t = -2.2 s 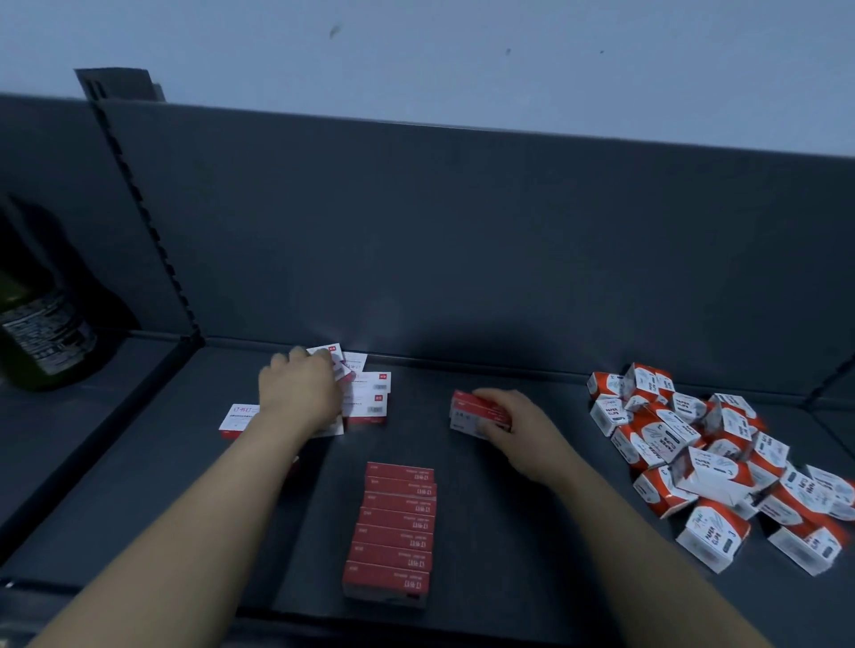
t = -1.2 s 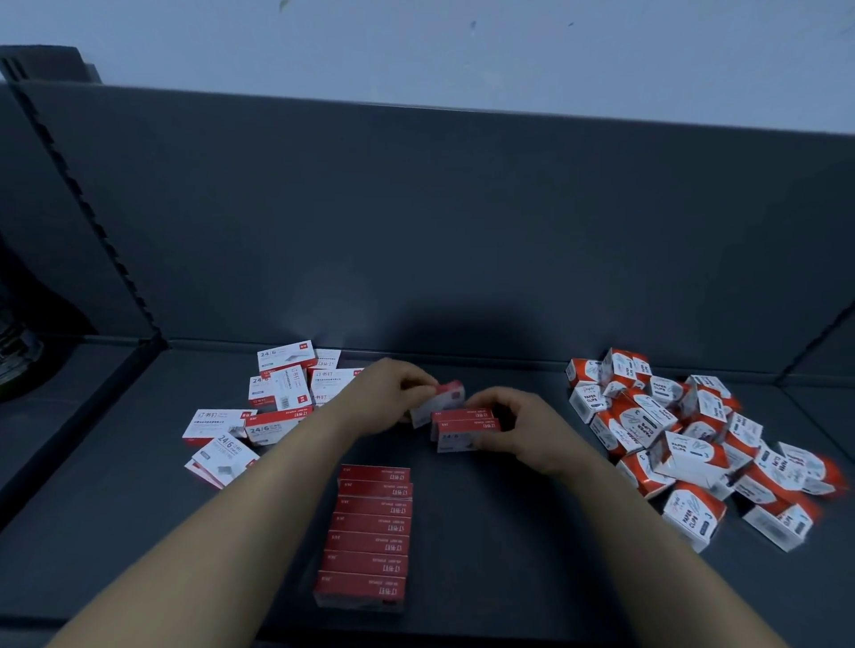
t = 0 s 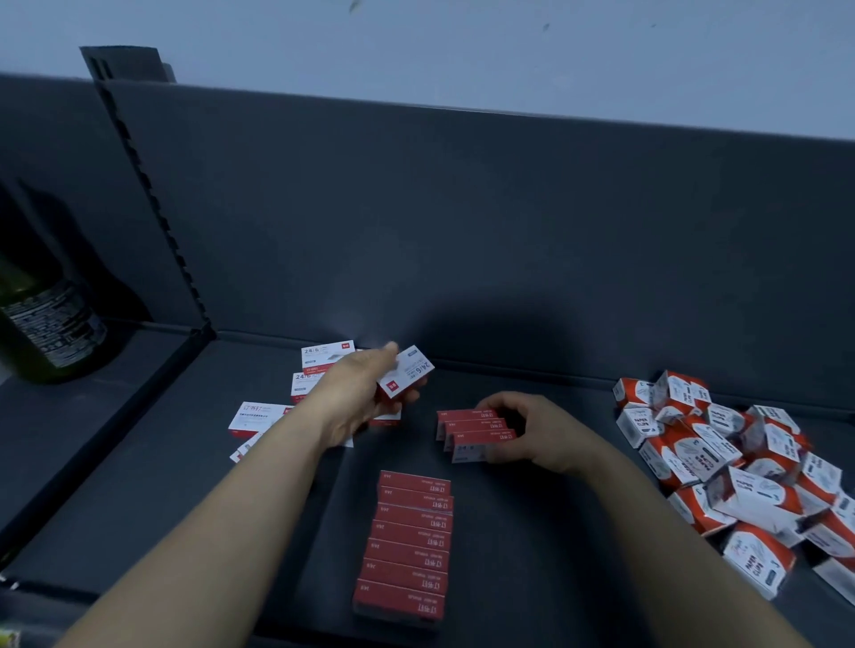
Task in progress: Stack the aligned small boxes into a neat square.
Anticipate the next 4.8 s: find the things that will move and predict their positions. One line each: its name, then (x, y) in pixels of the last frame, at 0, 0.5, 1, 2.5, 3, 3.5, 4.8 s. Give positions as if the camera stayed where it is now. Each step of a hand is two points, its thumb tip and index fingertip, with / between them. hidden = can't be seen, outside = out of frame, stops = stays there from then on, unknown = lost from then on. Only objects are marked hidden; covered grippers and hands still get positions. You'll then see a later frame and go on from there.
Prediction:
small stack of red staple boxes: (477, 434) (498, 444) (494, 441) (485, 436) (488, 437) (489, 439) (482, 430)
red and white staple box: (465, 415) (488, 424) (485, 422) hidden hidden hidden hidden
red and white staple box: (405, 371) (457, 395) (458, 414) (475, 413) (480, 414) (479, 414) hidden
red and white staple box: hidden hidden hidden (417, 397) (410, 414) (456, 399) (480, 405)
left hand: (396, 351)/(416, 363) (451, 392)/(460, 371) (448, 402)/(455, 392) (422, 422)/(428, 378) (387, 436)/(391, 406) (478, 383)/(470, 369) (454, 434)/(441, 387)
right hand: (480, 459)/(474, 415) (505, 473)/(497, 424) (497, 468)/(497, 420) (496, 473)/(488, 415) (501, 474)/(492, 416) (495, 474)/(491, 409) (480, 468)/(477, 392)

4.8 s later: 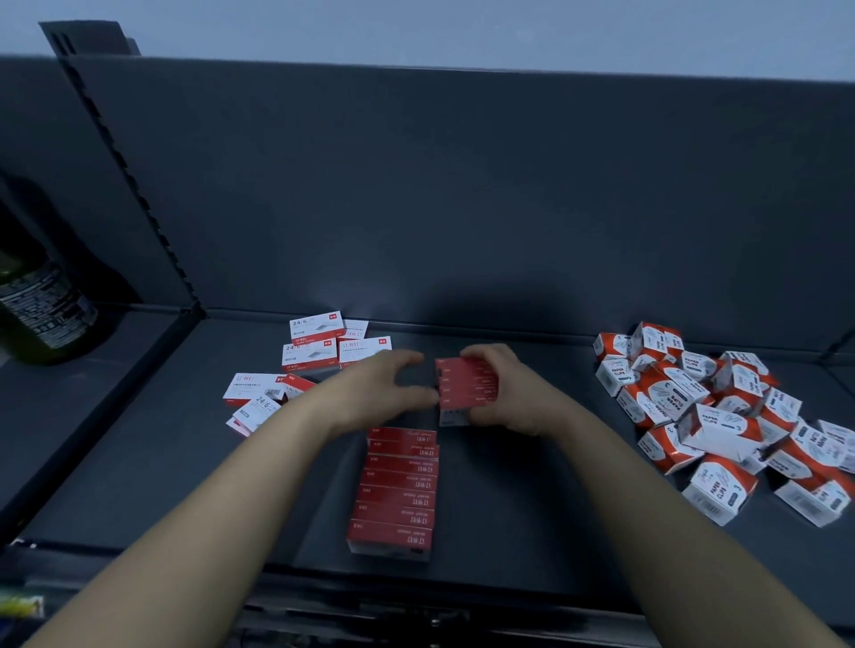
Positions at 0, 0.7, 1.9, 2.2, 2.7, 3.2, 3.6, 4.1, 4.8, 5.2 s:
small stack of red staple boxes: (466, 387) (481, 507) (482, 525) stops
row of red staple boxes: (397, 490) (407, 508) (397, 507) stops
red and white staple box: (462, 363) (475, 475) hidden hidden hidden hidden hidden hidden hidden hidden
red and white staple box: (297, 386) (297, 386) (321, 385) (324, 339) (383, 341) (451, 391) (476, 416) (478, 449) stops
red and white staple box: (365, 350) (365, 350) (367, 354) (416, 322) (478, 338) (500, 422) (484, 434) (478, 463) stops
red and white staple box: (317, 326) (317, 326) (317, 326) (317, 326) (317, 326) (317, 326) (317, 326) (317, 326) (322, 326) (286, 320)
red and white staple box: (354, 330) (354, 330) (354, 330) (354, 330) (354, 330) (354, 330) (354, 330) (354, 330) (354, 330) (334, 331)
left hand: (437, 388)/(423, 347) (418, 459)/(420, 438) (314, 389)/(310, 384) (319, 341)/(311, 350) (382, 338)/(375, 344) (427, 388)/(450, 373) (445, 402)/(465, 392) (425, 429)/(436, 440) (307, 332)/(306, 317) (285, 328)/(278, 318)
right hand: (465, 421)/(460, 352) (463, 568)/(467, 469) (373, 369)/(374, 346) (427, 327)/(407, 327) (474, 326)/(460, 326) (504, 435)/(499, 403) (491, 444)/(484, 415) (481, 469)/(469, 454) (415, 350)/(407, 328) (344, 349)/(344, 320)

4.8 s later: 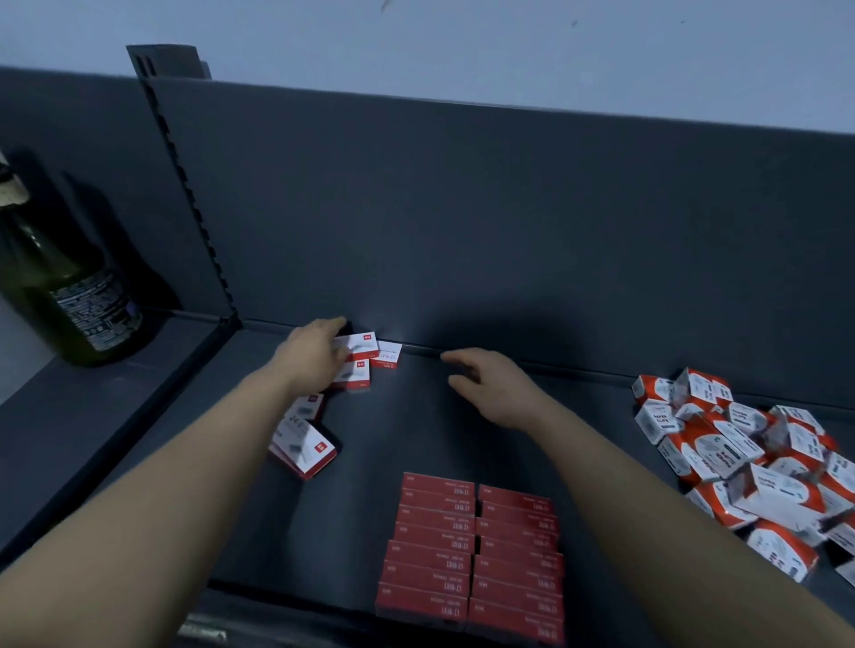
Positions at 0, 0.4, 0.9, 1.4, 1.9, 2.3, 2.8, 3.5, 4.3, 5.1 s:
red and white staple box: (357, 345) (322, 337) (321, 332) (390, 363) (446, 424) (448, 466) (444, 461) (444, 461) hidden hidden
red and white staple box: (386, 354) (368, 351) (410, 338) (507, 369) (520, 466) (503, 476) (513, 480) hidden hidden hidden
red and white staple box: (303, 444) (303, 444) (303, 444) (303, 444) (303, 444) (303, 444) (313, 453) (294, 448) (451, 458) hidden
red and white staple box: (351, 374) (351, 374) (351, 374) (351, 374) (351, 374) (351, 374) (351, 374) (366, 379) (499, 466) hidden
red and white staple box: (282, 453) (282, 453) (282, 453) (282, 453) (282, 453) (282, 453) (282, 453) (282, 453) (282, 453) (239, 455)
red and white staple box: (306, 406) (306, 406) (306, 406) (306, 406) (306, 406) (306, 406) (306, 406) (306, 406) (306, 406) (284, 408)
left hand: (343, 350)/(342, 335) (321, 346)/(314, 334) (320, 340)/(320, 327) (396, 379)/(391, 357) (433, 425)/(439, 411) (426, 448)/(448, 458) (326, 416)/(311, 388) (294, 443)/(283, 422) (426, 448)/(447, 451) (271, 480)/(243, 430)
right hand: (450, 377)/(442, 354) (377, 370)/(378, 340) (422, 343)/(410, 338) (502, 392)/(499, 375) (512, 458)/(502, 448) (511, 470)/(488, 473) (446, 408)/(429, 396) (384, 400)/(386, 380) (521, 468)/(498, 470) (315, 411)/(322, 376)

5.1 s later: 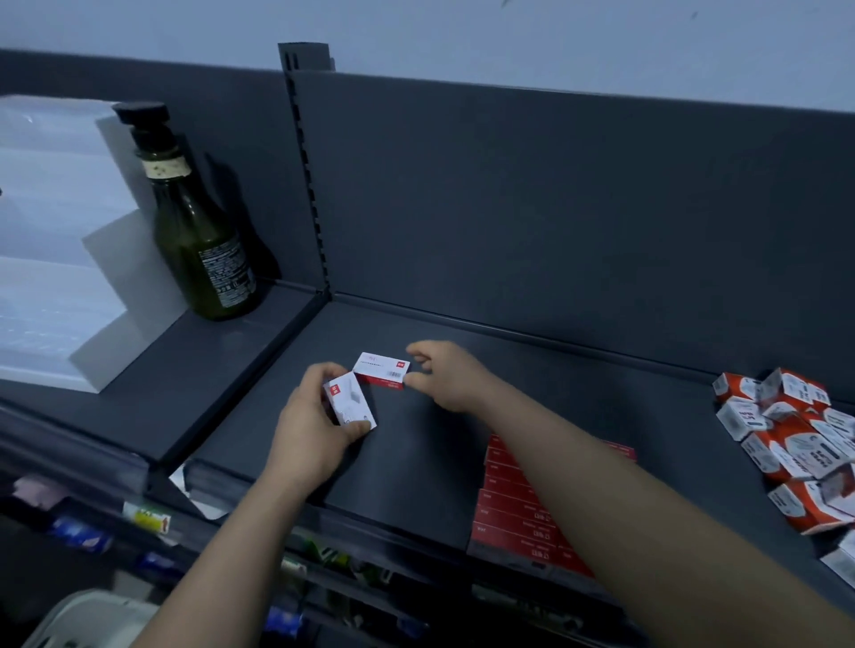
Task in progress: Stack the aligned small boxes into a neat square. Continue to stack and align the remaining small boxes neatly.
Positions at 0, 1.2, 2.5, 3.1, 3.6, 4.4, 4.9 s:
row of red staple boxes: (512, 518) (512, 518) (512, 518) (517, 496) (517, 495) (519, 499) (546, 504)
red and white staple box: (349, 402) (513, 389) (546, 421) (544, 424) (536, 428) (543, 440) hidden
red and white staple box: (382, 369) (646, 402) (595, 434) (607, 444) (611, 455) (623, 472) hidden
left hand: (369, 430)/(349, 383) (487, 378)/(507, 373) (525, 414)/(538, 402) (523, 407)/(508, 379) (520, 433)/(495, 390) (541, 548)/(529, 427) (659, 479)/(655, 423)
right hand: (405, 376)/(409, 347) (646, 401)/(618, 394) (607, 430)/(593, 406) (622, 442)/(637, 419) (619, 464)/(634, 430) (580, 567)/(635, 478) (773, 549)/(773, 483)

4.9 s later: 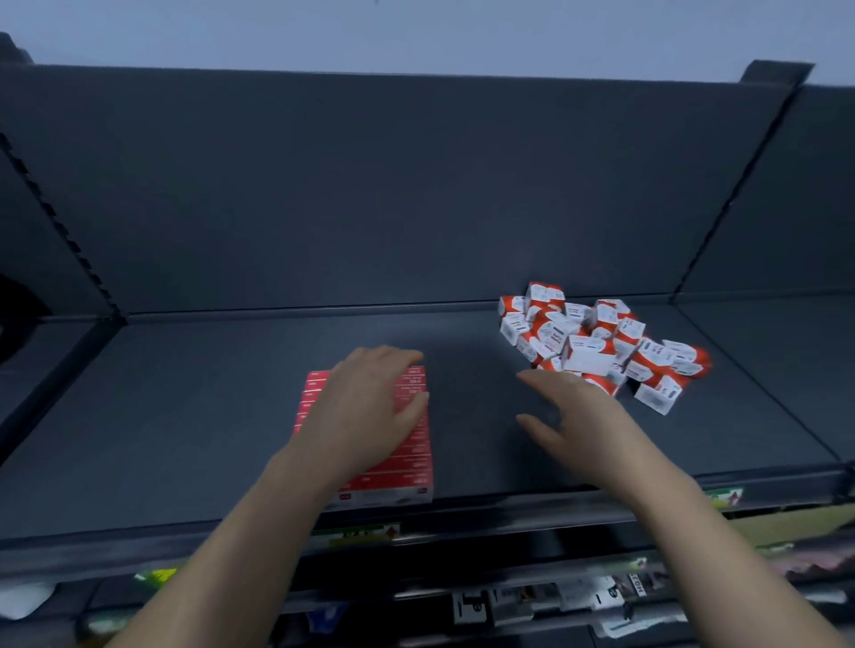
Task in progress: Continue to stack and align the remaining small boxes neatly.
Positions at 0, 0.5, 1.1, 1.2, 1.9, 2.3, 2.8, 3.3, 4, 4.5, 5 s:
orange and white paper clip box: (598, 394) (606, 392) (610, 404) (606, 404) (631, 424) (660, 446) (674, 450) (649, 426) (634, 401) stops
orange and white paper clip box: hidden (686, 347) (686, 347) (686, 347) (696, 362) (689, 409) (681, 421) (657, 398) (643, 381) stops
orange and white paper clip box: (660, 391) (660, 391) (675, 383) (667, 375) (695, 377) (695, 377) (682, 378) (674, 383) (664, 428) stops
orange and white paper clip box: (687, 358) (687, 358) (687, 358) (687, 358) (687, 358) (687, 358) (687, 358) (687, 358) (687, 358) (687, 357) (718, 430)
left hand: (428, 385)/(423, 344) (629, 395)/(600, 379) (622, 422)/(612, 394) (619, 422)/(612, 394) (650, 439)/(621, 412) (663, 461)/(635, 409) (687, 457)/(636, 388) (669, 434)/(635, 392) (630, 404)/(633, 372) (651, 423)/(619, 367) (657, 420)/(621, 366)
right hand: (518, 410)/(516, 363) (690, 407)/(676, 377) (662, 395)/(658, 362) (652, 386)/(649, 348) (675, 384)/(671, 340) (678, 421)/(665, 394) (697, 381)/(672, 364) (659, 398)/(648, 371) (668, 446)/(673, 415) (700, 365)/(699, 341) (724, 449)/(718, 422)

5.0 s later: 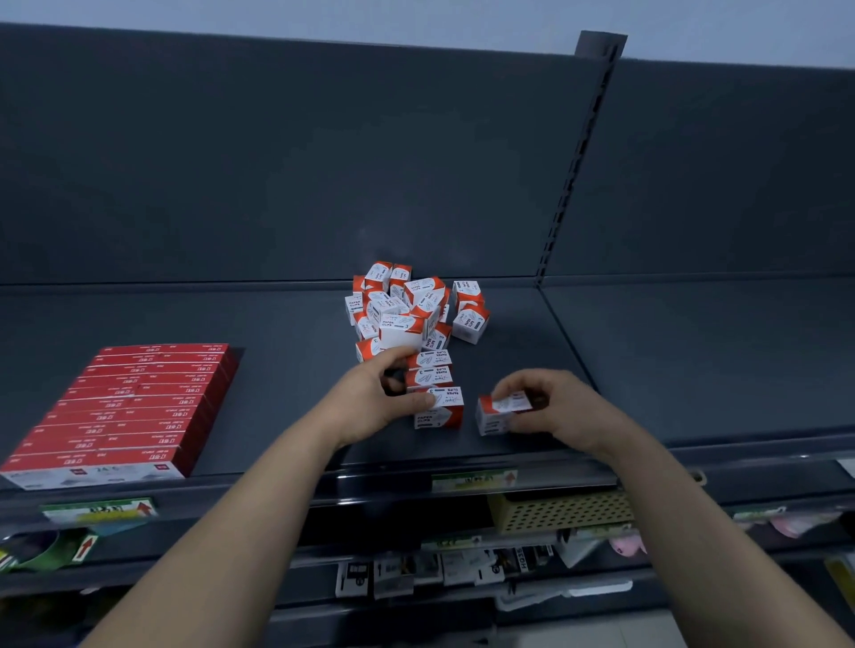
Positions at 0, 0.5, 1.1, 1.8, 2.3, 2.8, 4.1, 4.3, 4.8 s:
orange and white paper clip box: (504, 412) (449, 429) stops
orange and white paper clip box: (470, 323) (470, 323) (470, 323) (469, 324) (481, 333) (503, 374) (557, 415) (558, 410) (572, 411)
orange and white paper clip box: (402, 330) (402, 330) (402, 330) (402, 330) (411, 320) (410, 296) (520, 368) (517, 365) (534, 375)
left hand: (435, 400)/(423, 347) (439, 394)/(431, 355) (425, 380)/(430, 354) (401, 349)/(374, 307) (408, 339)/(395, 296) (421, 308)/(398, 304) (512, 376)/(519, 324) (511, 382)/(516, 342) (511, 381)/(548, 330)
right hand: (507, 430)/(497, 403) (448, 452)/(465, 398) (471, 394)/(450, 356) (460, 345)/(464, 304) (467, 345)/(480, 302) (503, 373)/(508, 356) (564, 431)/(559, 403) (563, 423)/(559, 397) (575, 425)/(571, 396)

